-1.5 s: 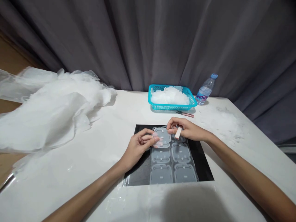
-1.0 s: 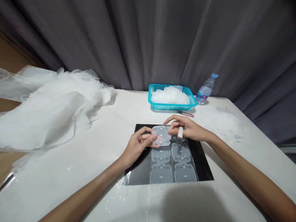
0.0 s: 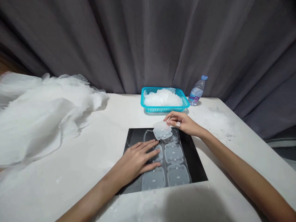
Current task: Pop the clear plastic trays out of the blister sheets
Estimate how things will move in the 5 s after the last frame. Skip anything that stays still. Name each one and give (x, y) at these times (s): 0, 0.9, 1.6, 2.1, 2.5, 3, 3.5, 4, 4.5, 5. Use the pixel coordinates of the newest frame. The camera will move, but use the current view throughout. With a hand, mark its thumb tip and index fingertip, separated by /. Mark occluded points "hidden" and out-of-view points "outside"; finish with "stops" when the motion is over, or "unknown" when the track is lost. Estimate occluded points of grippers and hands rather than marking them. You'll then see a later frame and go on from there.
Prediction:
white craft knife: (178, 124) (172, 138) (176, 137) (176, 137) (176, 137) (175, 131) (178, 127) (174, 136) (172, 135) (178, 124)
clear plastic tray: (162, 130) (153, 141) (154, 138) (154, 138) (155, 138) (157, 134) (161, 130) (154, 139) (154, 140) (161, 129)
left hand: (160, 165)/(160, 153) (151, 149)/(147, 133) (151, 149)/(146, 129) (150, 148)/(146, 131) (152, 148)/(146, 131) (151, 148)/(147, 132) (158, 161)/(157, 149) (149, 144)/(148, 147) (149, 145)/(147, 148) (159, 161)/(160, 150)
right hand: (167, 123)/(166, 122) (161, 143)/(158, 134) (163, 144)/(156, 129) (164, 143)/(157, 131) (164, 143)/(158, 131) (163, 131)/(161, 127) (166, 126)/(167, 125) (160, 135)/(163, 134) (160, 134)/(159, 134) (167, 124)/(167, 125)

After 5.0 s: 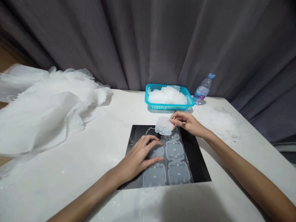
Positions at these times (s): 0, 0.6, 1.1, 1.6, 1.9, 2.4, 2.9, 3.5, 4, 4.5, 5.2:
white craft knife: (183, 122) (192, 97) (190, 101) (199, 133) (194, 137) (191, 136) (191, 138) (195, 136) (193, 139) (193, 147) (196, 126)
clear blister sheet: (166, 162) (164, 159) (163, 159) (164, 157) (164, 158) (164, 158) (164, 159) (164, 159) (164, 159) (164, 158) (166, 153)
clear plastic tray: (165, 126) (178, 96) hidden hidden hidden hidden hidden hidden hidden hidden hidden
clear plastic tray: (172, 135) (172, 135) (172, 135) (172, 135) (172, 135) (172, 135) (172, 135) (172, 135) (172, 135) (172, 130) (171, 127)
left hand: (162, 158)/(163, 147) (156, 154)/(163, 150) (156, 154)/(163, 149) (159, 151)/(161, 149) (172, 144)/(171, 134) (173, 146)/(170, 132) (173, 145)/(171, 131) (174, 146)/(170, 132) (173, 146)/(170, 131) (172, 139)/(167, 122) (166, 123)/(160, 132)
right hand: (171, 121)/(171, 122) (184, 91)/(184, 93) (188, 97)/(187, 99) (187, 125)/(181, 133) (178, 138)/(177, 137) (176, 138)/(175, 139) (177, 139)/(175, 140) (182, 138)/(180, 139) (180, 139)/(177, 141) (175, 138)/(170, 137) (177, 124)/(176, 128)

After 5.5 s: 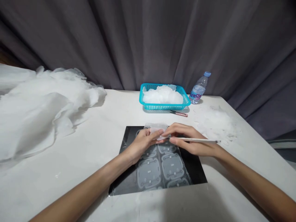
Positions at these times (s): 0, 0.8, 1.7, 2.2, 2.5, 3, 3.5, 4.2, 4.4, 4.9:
white craft knife: (192, 140) (183, 139) (180, 143) (184, 133) (181, 128) (198, 144) (193, 152) (191, 152) (191, 153) (196, 155)
clear plastic tray: (156, 130) (159, 128) (161, 129) (163, 131) (165, 127) (166, 130) stops
left hand: (166, 129)/(167, 136) (166, 133)/(166, 134) (168, 138)/(166, 140) (169, 134)/(168, 142) (166, 131)/(165, 132) (169, 150)/(163, 133) (172, 159)/(172, 146) (172, 158)/(169, 141) stops
right hand: (173, 135)/(166, 137) (168, 135)/(169, 137) (169, 136)/(171, 139) (169, 130)/(170, 131) (174, 120)/(173, 122) (181, 141)/(181, 147) (178, 153)/(176, 153) (177, 153)/(173, 153) (177, 153)/(172, 154) (183, 152)/(177, 153)

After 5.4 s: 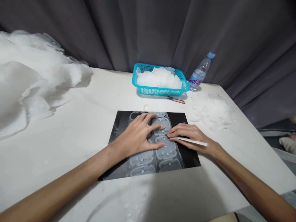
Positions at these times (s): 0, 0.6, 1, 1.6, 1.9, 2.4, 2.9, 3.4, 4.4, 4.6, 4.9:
white craft knife: (189, 141) (184, 132) (194, 107) (175, 123) (176, 121) (175, 124) (174, 127) (175, 122) (168, 120) (179, 114) (182, 126)
clear blister sheet: (155, 149) (154, 148) (153, 146) (153, 146) (153, 146) (153, 146) (153, 146) (153, 146) (159, 144) (158, 150) (158, 150)
clear plastic tray: (162, 126) (160, 125) (165, 110) (158, 122) (157, 124) (155, 125) (154, 126) (155, 128) (161, 141) (159, 124) (158, 123)
left hand: (165, 145)/(162, 127) (166, 146)/(162, 110) (166, 136)/(155, 120) (162, 122)/(152, 126) (162, 121)/(154, 120) (165, 123)/(155, 121) (166, 128)/(157, 124) (161, 124)/(155, 127) (163, 141)/(164, 147) (156, 122)/(155, 127) (153, 120)/(154, 123)
right hand: (175, 140)/(169, 141) (169, 124)/(163, 125) (175, 104)/(172, 109) (168, 117)/(170, 122) (163, 124)/(164, 122) (166, 126)/(167, 127) (171, 124)/(169, 123) (161, 122)/(164, 126) (167, 116)/(168, 119) (169, 108)/(168, 111) (167, 125)/(167, 124)

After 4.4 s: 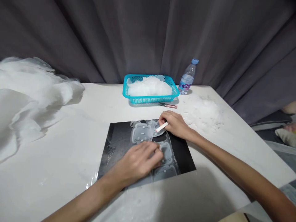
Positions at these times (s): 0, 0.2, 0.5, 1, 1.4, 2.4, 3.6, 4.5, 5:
white craft knife: (162, 127) (171, 121) (173, 134) (175, 140) (170, 105) (161, 141) (157, 151) (159, 148) (164, 161)
clear blister sheet: (153, 154) (152, 161) (152, 161) (152, 161) (149, 157) (147, 162) (150, 161) (149, 162) (147, 163)
clear plastic tray: (155, 151) (151, 134) (149, 133) (150, 131) (154, 103) hidden hidden hidden hidden
left hand: (157, 151)/(158, 156) (148, 132)/(148, 137) (145, 131)/(147, 133) (145, 134)/(150, 131) (138, 155)/(141, 131) (134, 160)/(140, 142) (138, 160)/(137, 141) (137, 160)/(138, 141) (136, 158)/(137, 131)
right hand: (161, 124)/(161, 126) (161, 116)/(160, 119) (158, 134)/(158, 134) (160, 132)/(157, 133) (161, 96)/(161, 99) (140, 148)/(141, 148) (141, 153)/(139, 154) (144, 151)/(143, 152) (140, 153)/(134, 150)

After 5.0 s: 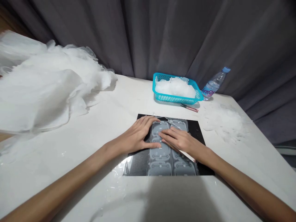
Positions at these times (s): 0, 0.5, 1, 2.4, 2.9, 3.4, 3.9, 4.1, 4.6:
white craft knife: (186, 154) (193, 109) (196, 128) (169, 115) (169, 120) (168, 123) (169, 127) stops
clear plastic tray: (160, 130) (169, 113) (158, 137) (156, 136) (155, 136) (154, 136) (156, 140) stops
left hand: (161, 146)/(162, 122) (161, 146)/(161, 119) (161, 129)/(159, 134) (158, 130)/(154, 131) (155, 132)/(158, 132) (165, 134)/(159, 132) (167, 137)/(158, 134) stops
right hand: (163, 143)/(157, 138) (178, 103)/(176, 109) (174, 123)/(162, 136) (159, 126)/(161, 129) (162, 131)/(163, 132) (163, 130)/(163, 132) (167, 136)/(164, 135) (168, 140)/(166, 137) (168, 140)/(166, 137)

